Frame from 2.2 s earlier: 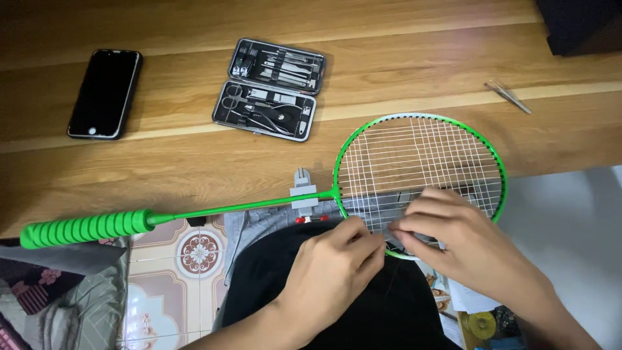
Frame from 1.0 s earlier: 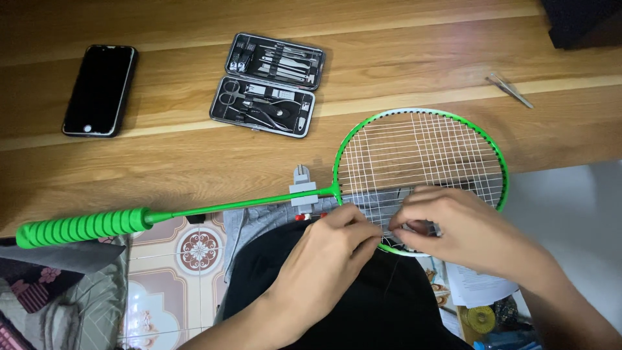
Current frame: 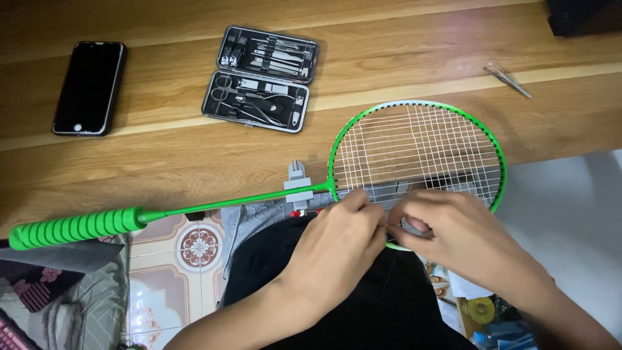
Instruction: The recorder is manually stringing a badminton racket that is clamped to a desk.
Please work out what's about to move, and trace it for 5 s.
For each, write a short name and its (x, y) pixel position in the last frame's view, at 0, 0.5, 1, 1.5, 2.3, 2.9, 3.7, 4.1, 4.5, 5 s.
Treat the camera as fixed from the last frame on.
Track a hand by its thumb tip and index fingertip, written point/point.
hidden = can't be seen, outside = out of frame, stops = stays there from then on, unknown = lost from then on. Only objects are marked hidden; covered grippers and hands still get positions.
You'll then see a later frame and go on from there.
white racket string: (387, 227) (391, 226) (392, 227) (391, 224) (400, 208) (401, 215) (403, 216) (400, 216) (401, 216) (405, 214)
left hand: (381, 232)/(372, 231) (381, 232)/(372, 229) (383, 235)/(374, 230) (377, 247)/(375, 231) (340, 237)/(336, 222) (375, 220)/(376, 196) (376, 217)/(371, 210) (375, 216)/(372, 209) (379, 216)/(371, 214) (374, 226)/(373, 219)
right hand: (395, 237)/(398, 218) (404, 233)/(403, 219) (400, 232)/(399, 220) (402, 222)/(397, 210) (393, 220)/(391, 206) (392, 219)/(397, 205) (393, 223)/(392, 207) (395, 221)/(397, 209) (395, 217)/(402, 207) (400, 207)/(396, 193)

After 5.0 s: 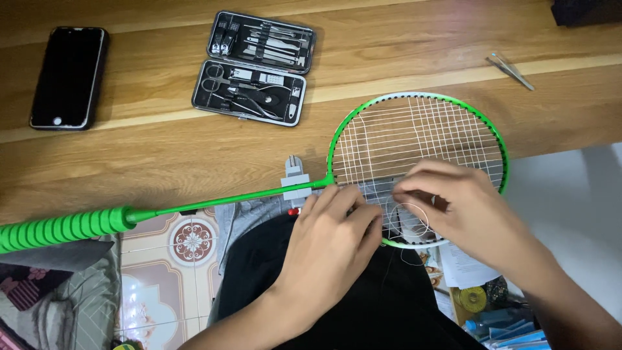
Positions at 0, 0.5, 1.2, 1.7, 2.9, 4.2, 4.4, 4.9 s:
white racket string: (406, 216) (405, 216) (406, 216) (411, 213) (407, 213) (395, 199) stops
left hand: (375, 229)/(374, 222) (366, 235)/(364, 229) (374, 242)/(371, 235) (377, 245)/(377, 235) (380, 246)/(375, 241) (386, 209)/(376, 196) stops

